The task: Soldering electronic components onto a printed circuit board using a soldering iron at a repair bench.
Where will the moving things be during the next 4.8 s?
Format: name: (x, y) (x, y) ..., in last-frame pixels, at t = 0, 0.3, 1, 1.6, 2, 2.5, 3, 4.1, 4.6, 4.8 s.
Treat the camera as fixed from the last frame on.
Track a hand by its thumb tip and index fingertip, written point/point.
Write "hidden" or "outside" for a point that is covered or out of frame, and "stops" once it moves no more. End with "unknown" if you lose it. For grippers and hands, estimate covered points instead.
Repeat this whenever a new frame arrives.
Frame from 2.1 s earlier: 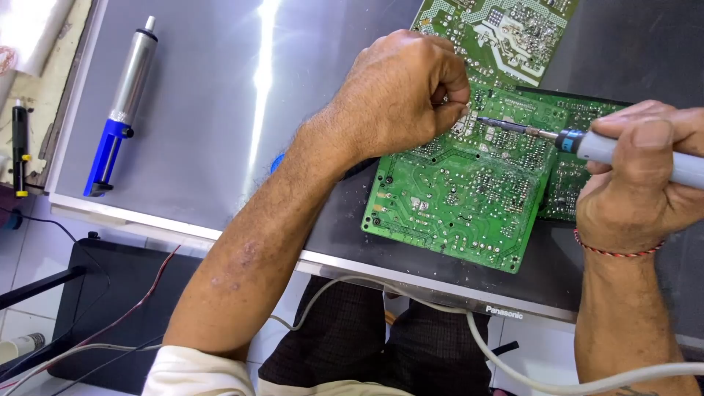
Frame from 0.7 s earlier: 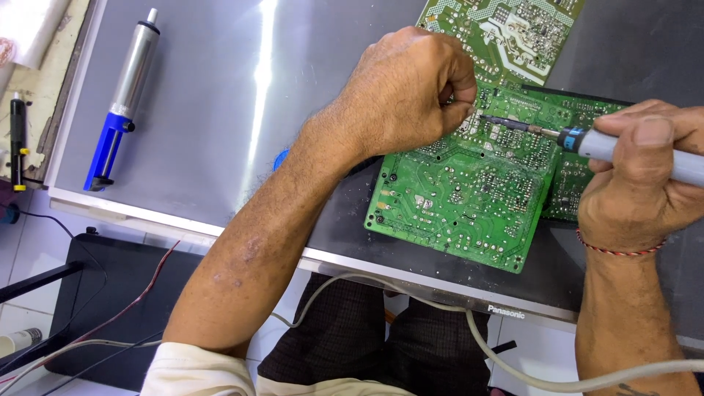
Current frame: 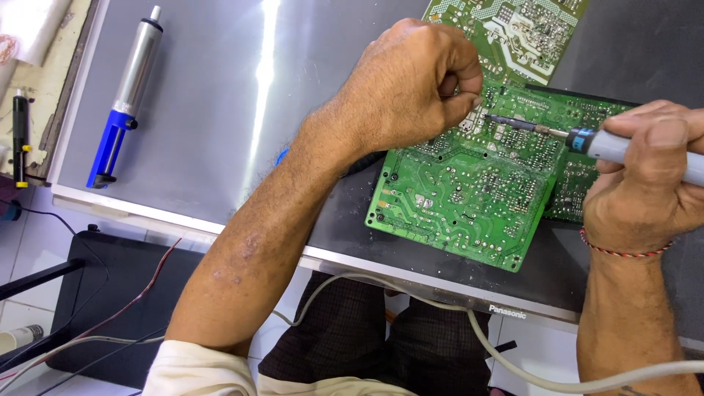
grey soldering iron with blue collar: (611, 146) (620, 150) (697, 118) (691, 117) (675, 114) (688, 70) (665, 79) (653, 90) (640, 113) (653, 134)
thin silver solder wire: (480, 101) (483, 91) (350, 126) (477, 56) (343, 189) (378, 181) (363, 224) hidden (347, 35) (363, 51)
left hand: (457, 95)/(463, 105) (473, 86)/(464, 92) (442, 50)/(456, 48) (466, 57)/(473, 56) (408, 49)/(412, 68) (377, 147)/(366, 156) (390, 200)/(369, 183) (336, 196)/(336, 142) (314, 55)/(328, 53) (370, 8)/(381, 14)
right hand: (666, 120)/(625, 139) (674, 126)/(632, 149) outside/(688, 111) outside/(685, 106) outside/(673, 103) outside/(682, 40) outside/(663, 47) (696, 85)/(653, 64) (668, 100)/(635, 87) (648, 118)/(644, 122)

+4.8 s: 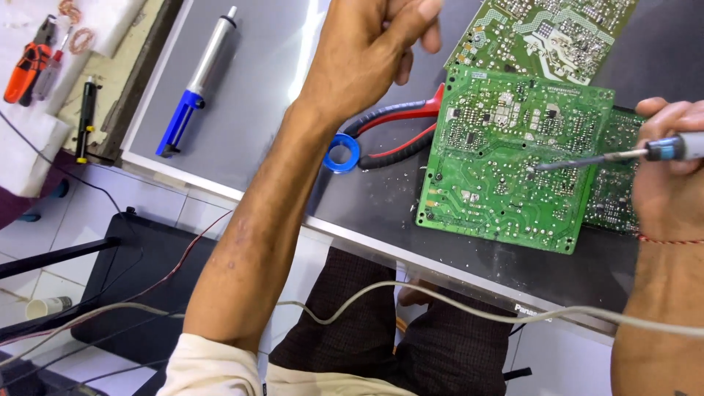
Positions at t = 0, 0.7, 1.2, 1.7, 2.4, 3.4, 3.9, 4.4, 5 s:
grey soldering iron with blue collar: (691, 145) (649, 157) (619, 169) (607, 168) (604, 165) (603, 165) (604, 164) (606, 165) (611, 165)
thin silver solder wire: (425, 36) (454, 81) (429, 111) (427, 109) (426, 110) (425, 111) (425, 112) (425, 111) (424, 105)
left hand: (435, 0)/(442, 8) (448, 76)/(454, 84) (443, 118)/(426, 121) (438, 117)/(416, 119) (439, 119)/(422, 123) (437, 119)/(423, 125) (438, 120)/(424, 126) (437, 120)/(426, 125) (438, 112)/(431, 119)
right hand: (686, 129)/(682, 133) (695, 138)/(652, 138) (654, 142)/(625, 155) (643, 134)/(612, 154) (644, 134)/(608, 153) (644, 134)/(609, 151) (646, 133)/(609, 151) (644, 134)/(610, 154) (649, 135)/(618, 154)

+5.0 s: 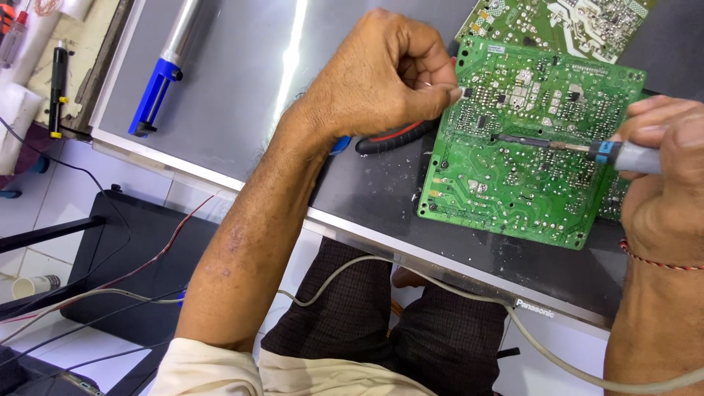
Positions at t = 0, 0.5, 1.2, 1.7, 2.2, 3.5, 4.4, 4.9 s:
grey soldering iron with blue collar: (634, 157) (692, 142) (650, 110) (632, 120) stops
thin silver solder wire: (433, 86) (438, 51) (441, 62) (422, 69) stops
left hand: (448, 95)/(441, 102) (448, 56)/(434, 65) (449, 68)/(433, 75) (446, 78)/(426, 82) (442, 79)/(428, 86) stops
right hand: (683, 126)/(641, 145) outside/(693, 123) outside/(657, 98) (685, 81)/(638, 111) (681, 79)/(632, 106) (687, 75)/(634, 106) stops

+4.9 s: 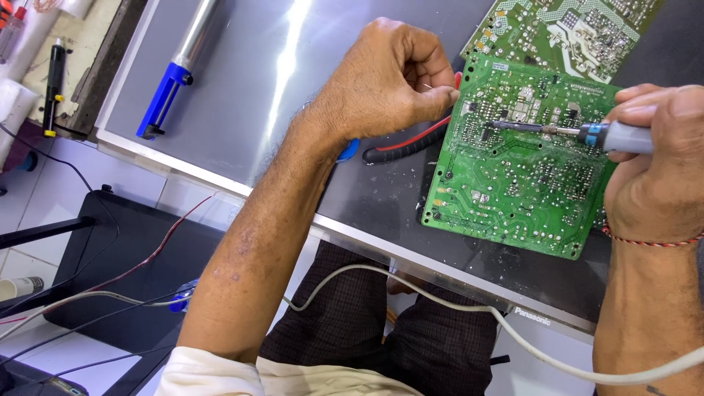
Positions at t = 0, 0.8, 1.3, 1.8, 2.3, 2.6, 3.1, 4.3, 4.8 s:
right hand: (680, 99)/(625, 124) (694, 106)/(641, 127) (677, 108)/(625, 129) (673, 109)/(626, 126) (672, 110)/(626, 127) (673, 109)/(624, 124) (686, 110)/(635, 127) (677, 107)/(633, 133) (683, 109)/(629, 129)

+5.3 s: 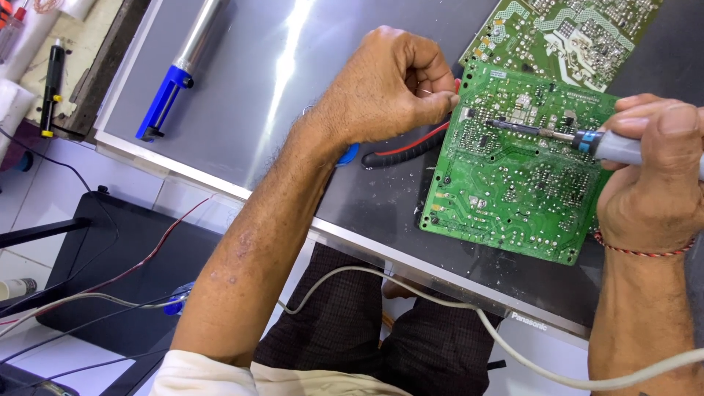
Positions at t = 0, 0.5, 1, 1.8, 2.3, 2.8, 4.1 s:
grey soldering iron with blue collar: (615, 147) (615, 147) (615, 147) (630, 123) (603, 123) (598, 122) (599, 129)
thin silver solder wire: (431, 92) (431, 92) (431, 92) (436, 64) (435, 73) (437, 77) (439, 82)
left hand: (447, 100)/(438, 106) (448, 100)/(441, 107) (448, 102)/(442, 108) (435, 67)/(420, 82) (436, 76)/(422, 87) (436, 82)/(425, 89) (437, 86)/(428, 95)
right hand: (676, 114)/(624, 137) (676, 116)/(622, 138) (675, 118)/(620, 137) (689, 86)/(636, 112) (664, 81)/(620, 112) (659, 81)/(616, 110) (644, 85)/(603, 111)

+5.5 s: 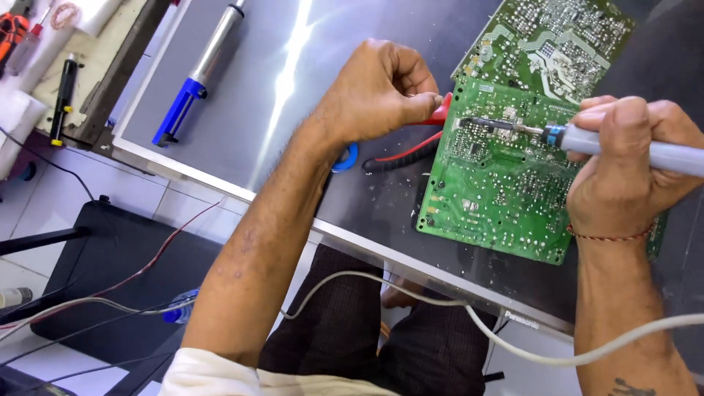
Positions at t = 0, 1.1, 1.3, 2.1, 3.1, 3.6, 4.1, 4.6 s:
grey soldering iron with blue collar: (583, 140) (605, 136) (608, 138) (591, 137) (586, 134) (588, 135) (591, 134) (583, 132)
right hand: (636, 94)/(603, 123) (632, 98)/(587, 122) (633, 100)/(586, 128) (626, 96)/(585, 115) (627, 97)/(586, 118) (630, 96)/(590, 120) (634, 100)/(594, 121) (623, 97)/(587, 120)

